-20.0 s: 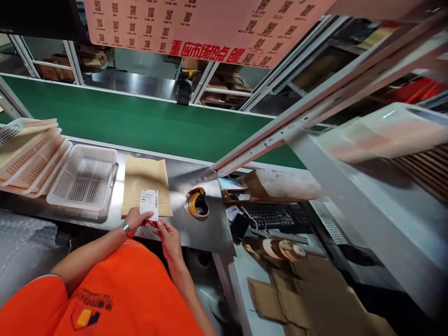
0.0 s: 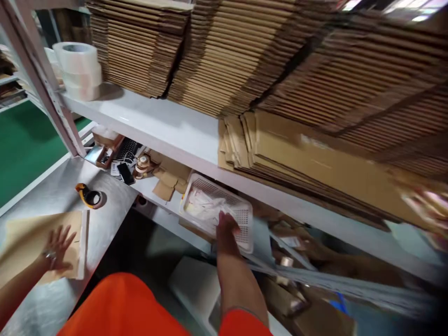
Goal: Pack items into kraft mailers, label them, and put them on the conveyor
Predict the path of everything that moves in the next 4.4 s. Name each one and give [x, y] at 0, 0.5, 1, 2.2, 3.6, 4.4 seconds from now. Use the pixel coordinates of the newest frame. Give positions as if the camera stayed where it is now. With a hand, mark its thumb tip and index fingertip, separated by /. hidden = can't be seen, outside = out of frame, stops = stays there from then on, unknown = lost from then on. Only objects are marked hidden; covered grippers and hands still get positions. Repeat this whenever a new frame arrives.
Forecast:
kraft mailer: [41, 246] [52, 242] [50, 245] stops
white shipping label: outside outside outside outside hidden [29, 270]
left hand: [74, 261]/[78, 233] [73, 262]/[78, 234] [82, 259]/[81, 232] [89, 294]/[94, 270] unknown

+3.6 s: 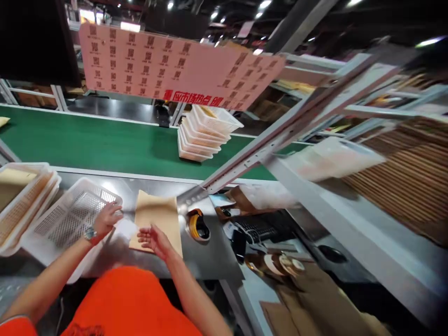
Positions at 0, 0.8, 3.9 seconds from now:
white shipping label: hidden [167, 229] [159, 241]
right hand: [147, 224]/[141, 234] [180, 248]/[173, 246] [162, 250]/[165, 252]

